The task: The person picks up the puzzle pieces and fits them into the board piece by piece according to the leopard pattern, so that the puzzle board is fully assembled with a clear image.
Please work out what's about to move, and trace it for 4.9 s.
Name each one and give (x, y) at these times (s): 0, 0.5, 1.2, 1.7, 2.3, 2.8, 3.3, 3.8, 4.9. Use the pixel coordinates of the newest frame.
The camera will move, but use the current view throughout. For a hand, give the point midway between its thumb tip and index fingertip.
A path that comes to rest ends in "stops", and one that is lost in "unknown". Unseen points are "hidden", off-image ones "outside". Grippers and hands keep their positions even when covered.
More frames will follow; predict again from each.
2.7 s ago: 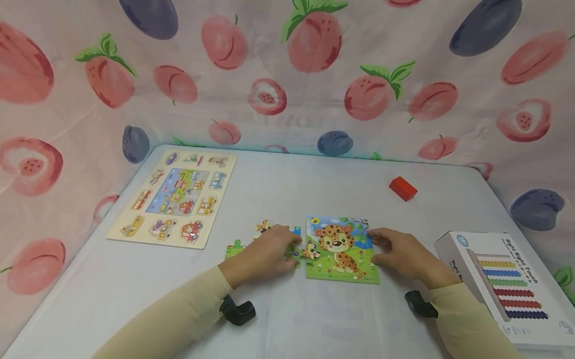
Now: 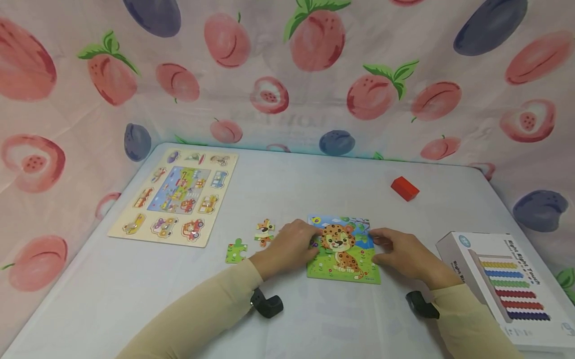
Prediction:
leopard face puzzle piece: (265, 231) (265, 231) (265, 231) (265, 231) (265, 231) (265, 231) (265, 231) (265, 230) (280, 230)
left hand: (321, 241) (323, 240) (322, 241) (315, 238) (280, 220) (263, 226) (261, 230) (263, 229) (277, 229)

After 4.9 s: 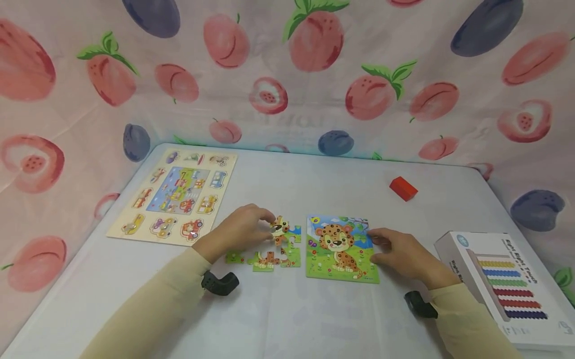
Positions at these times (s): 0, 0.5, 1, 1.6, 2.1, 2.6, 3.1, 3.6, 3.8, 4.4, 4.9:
leopard face puzzle piece: (279, 229) (301, 237) (313, 243) (327, 242) (335, 243) stops
left hand: (276, 229) (299, 238) (312, 243) (324, 243) (331, 245) (334, 246) (335, 244) (335, 242) (337, 243) (340, 244) (331, 234)

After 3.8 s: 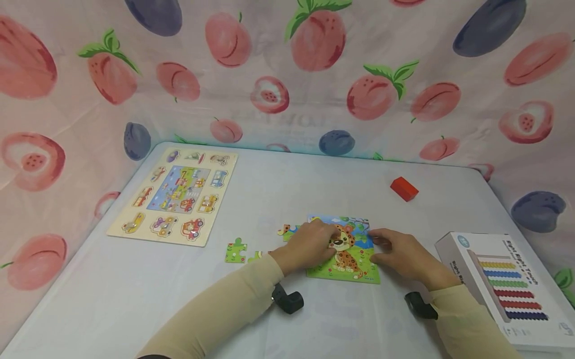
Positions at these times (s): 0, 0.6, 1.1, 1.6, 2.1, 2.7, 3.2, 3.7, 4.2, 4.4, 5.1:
blue and green puzzle piece: (288, 231) (288, 231) (288, 231) (288, 231) (288, 231) (293, 234) (292, 233) (292, 234) (292, 228) (297, 227) (317, 230)
left hand: (337, 242) (341, 244) (332, 234) (315, 230) (299, 229) (289, 231) (289, 232) (289, 231) (290, 227) (294, 227) (312, 233)

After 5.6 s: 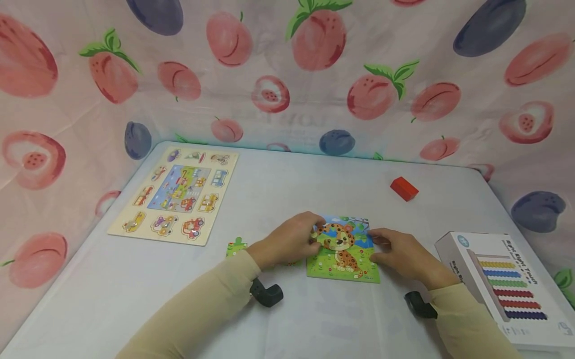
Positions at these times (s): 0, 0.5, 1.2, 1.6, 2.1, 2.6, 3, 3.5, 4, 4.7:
blue and green puzzle piece: (329, 231) (337, 235) (354, 238) (358, 239) stops
left hand: (323, 233) (332, 238) (344, 241) (350, 244) (353, 245) (356, 244) (357, 244) (357, 243) (357, 243) (327, 227)

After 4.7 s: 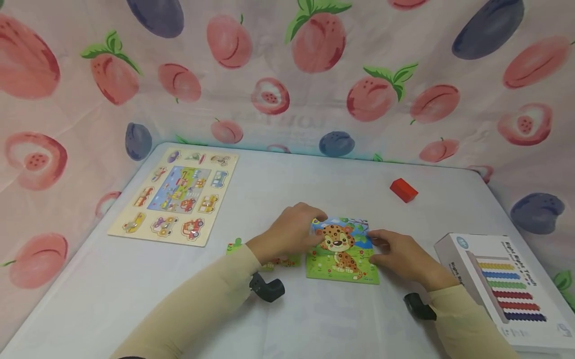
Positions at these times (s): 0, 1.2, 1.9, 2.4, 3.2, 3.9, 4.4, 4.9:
left hand: (326, 228) (273, 229) (247, 242) (241, 249) (242, 249) (238, 237) (236, 242) (242, 244)

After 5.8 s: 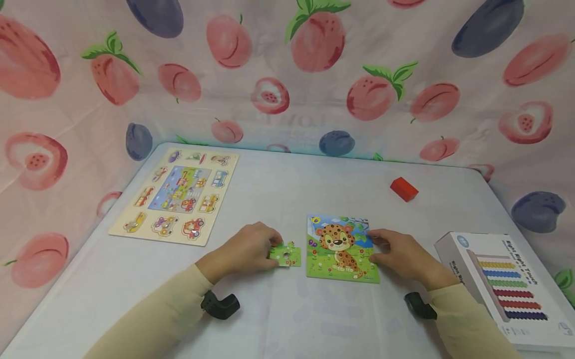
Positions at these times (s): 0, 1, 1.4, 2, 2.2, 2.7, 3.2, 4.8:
green grass corner puzzle piece: (279, 255) (309, 261) (313, 260) (317, 260) stops
left hand: (280, 254) (311, 259) (314, 260) (321, 260) stops

